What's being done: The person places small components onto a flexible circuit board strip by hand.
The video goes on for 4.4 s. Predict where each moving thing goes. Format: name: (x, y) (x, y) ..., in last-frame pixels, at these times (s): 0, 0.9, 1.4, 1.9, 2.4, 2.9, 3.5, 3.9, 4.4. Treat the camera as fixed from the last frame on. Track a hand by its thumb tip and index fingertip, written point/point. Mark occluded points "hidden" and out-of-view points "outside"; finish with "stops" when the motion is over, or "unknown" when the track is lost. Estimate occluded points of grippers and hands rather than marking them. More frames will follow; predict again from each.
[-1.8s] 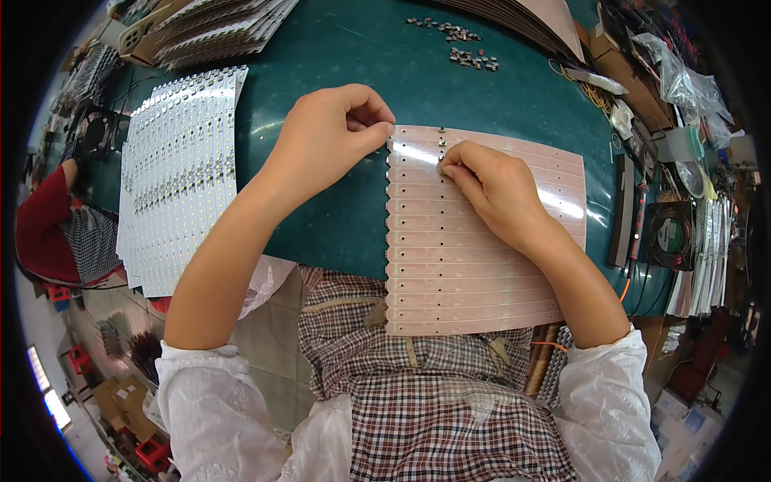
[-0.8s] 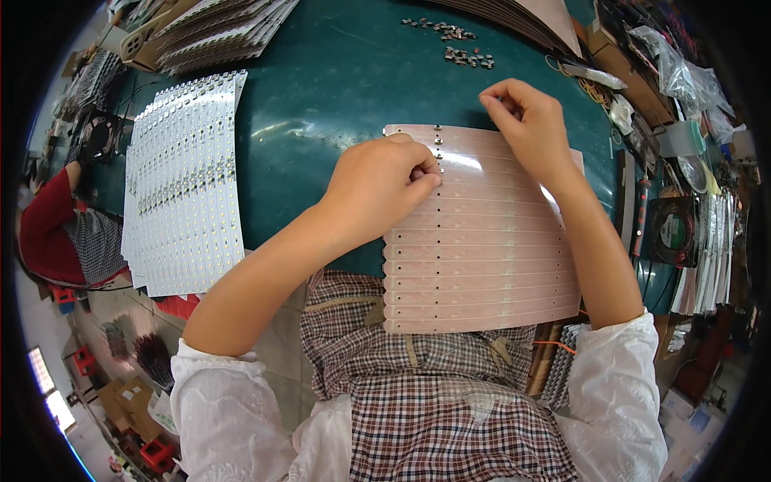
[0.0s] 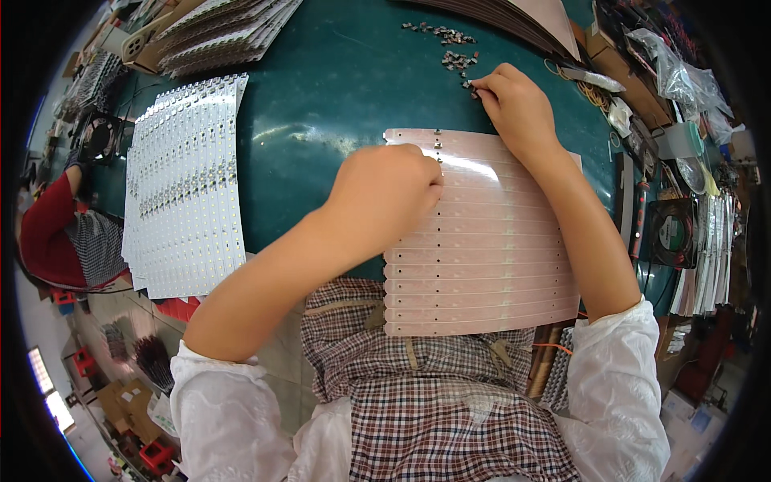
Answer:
small metal component: hidden hidden (418, 140) (440, 196) (439, 200) stops
small metal component: (469, 84) (498, 95) (460, 188) (471, 190) (470, 188) (446, 214) (439, 215) stops
left hand: (426, 187)/(423, 179) (455, 74)/(448, 71) (406, 141)/(405, 131) (429, 198)/(427, 189) (428, 196)/(422, 192) (430, 200)/(427, 195) (392, 150)/(388, 140) (435, 94)/(433, 88) (461, 96)/(455, 89)
right hand: (481, 89)/(477, 85) (502, 97)/(504, 91) (471, 192)/(465, 181) (478, 196)/(474, 189) (478, 195)/(474, 187) (458, 219)/(459, 212) (449, 216)/(452, 213) (457, 229)/(462, 224) (495, 101)/(496, 98)

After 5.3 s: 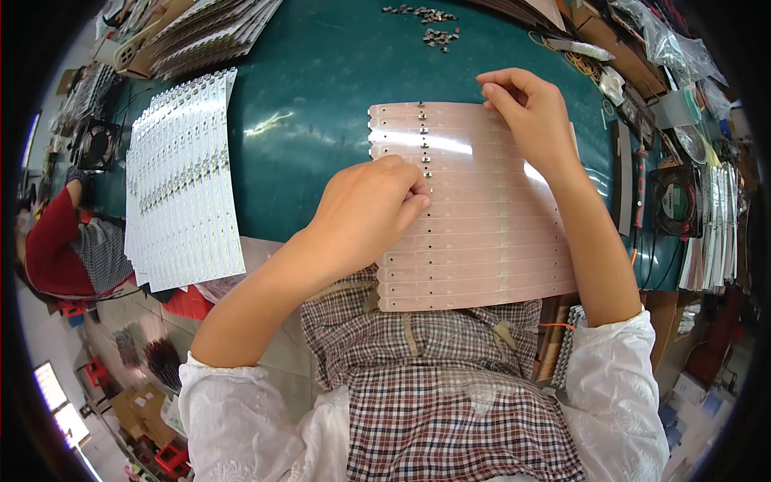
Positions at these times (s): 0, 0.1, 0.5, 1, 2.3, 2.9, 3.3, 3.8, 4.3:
left hand: (418, 199)/(413, 193) (419, 198)/(413, 193) (422, 203)/(417, 195) (419, 205)/(416, 193) (427, 45)/(416, 42) (407, 132)/(396, 126) (416, 234)/(410, 229) (417, 231)/(412, 225) (420, 238)/(418, 233)
right hand: (491, 86)/(484, 80) (492, 99)/(485, 93) (490, 138)/(484, 131) (445, 220)/(448, 213) (439, 226)/(445, 221) (441, 48)/(453, 47) (475, 57)/(473, 53) (503, 102)/(495, 105) (497, 167)/(491, 168)

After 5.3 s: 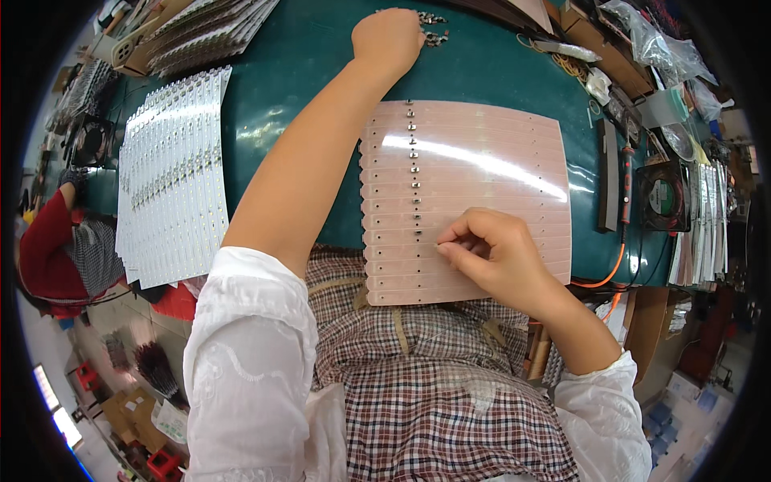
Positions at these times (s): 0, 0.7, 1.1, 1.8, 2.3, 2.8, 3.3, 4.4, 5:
left hand: (417, 35)/(408, 27) (385, 65)/(374, 67) (368, 132)/(360, 132) (412, 254)/(410, 248) (412, 260)/(409, 254) (407, 264)/(408, 259) (400, 119)/(394, 109) (397, 119)/(391, 108) (367, 222)/(368, 212)
right hand: (446, 248)/(446, 244) (428, 244)/(433, 238) (432, 255)/(436, 248) (477, 56)/(473, 39) (454, 56)/(440, 46) (456, 58)/(455, 55) (500, 58)/(498, 56) (451, 269)/(446, 259) (430, 271)/(433, 266)

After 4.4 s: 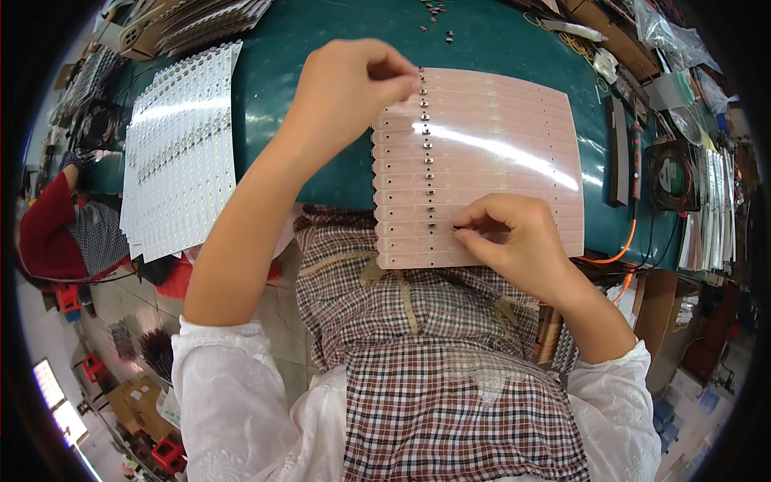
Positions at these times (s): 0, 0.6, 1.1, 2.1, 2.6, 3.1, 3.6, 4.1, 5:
pink and white circuit board panel: (477, 165) (477, 165) (477, 165) (477, 162) (473, 164) (474, 162) (475, 167) (463, 18) outside
left hand: (410, 82)/(404, 74) (380, 184)/(380, 176) (378, 183)/(379, 176) (423, 247)/(418, 244) (425, 250)/(420, 246) (421, 251)/(425, 246) (392, 239)/(388, 228) (345, 72)/(358, 63) (232, 162)/(195, 139)
right hand: (465, 234)/(459, 223) (444, 235)/(446, 230) (448, 250)/(449, 246) (520, 143)/(532, 116) (516, 143)/(529, 116) (514, 141)/(529, 115) (518, 145)/(531, 117) (574, 94)/(566, 84) outside

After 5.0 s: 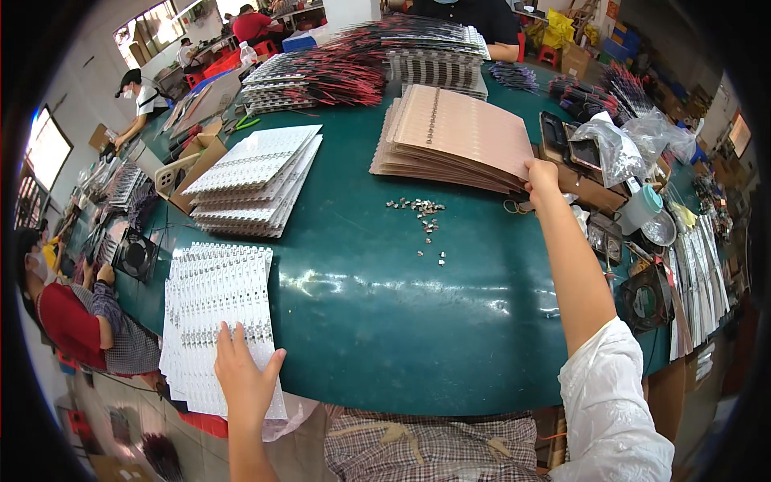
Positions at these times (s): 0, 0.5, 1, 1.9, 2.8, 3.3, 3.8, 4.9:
pink and white circuit board panel: (229, 325) (220, 329) (92, 335) (496, 362) (490, 365) stops
small metal component: hidden hidden hidden hidden hidden (482, 273) (475, 290) (455, 303)
left hand: (271, 354)/(238, 328) (252, 350)/(229, 329) (109, 422)/(93, 406) (381, 272)/(384, 266) (449, 287)/(444, 285) (448, 291)/(441, 287) (447, 294)/(442, 290) (429, 259)/(428, 248)
right hand: (525, 161)/(521, 161) (518, 163)/(527, 165) (465, 164)/(469, 154) (489, 299)/(511, 287) (452, 255)/(452, 249) (491, 275)/(485, 270) (483, 292)/(478, 286) (461, 301)/(465, 299)

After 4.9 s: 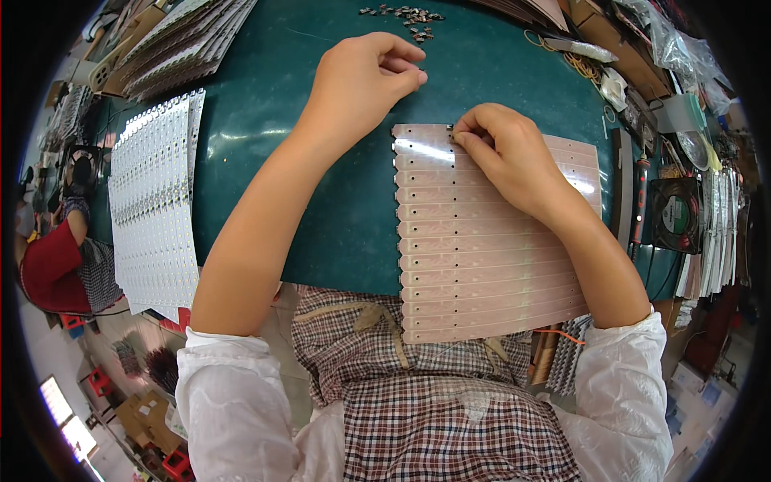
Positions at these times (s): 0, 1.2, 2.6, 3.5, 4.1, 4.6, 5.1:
left hand: (417, 73)/(415, 61) (444, 149)/(434, 142) (417, 37)/(413, 33) (410, 53)/(402, 48) (403, 101)/(391, 99) (447, 180)/(439, 172) (447, 180)/(436, 175)
right hand: (463, 135)/(466, 135) (478, 95)/(479, 93) (497, 104)/(488, 96) (464, 166)/(463, 162) (460, 171)/(465, 169) (467, 172)/(468, 165) (496, 104)/(495, 100)

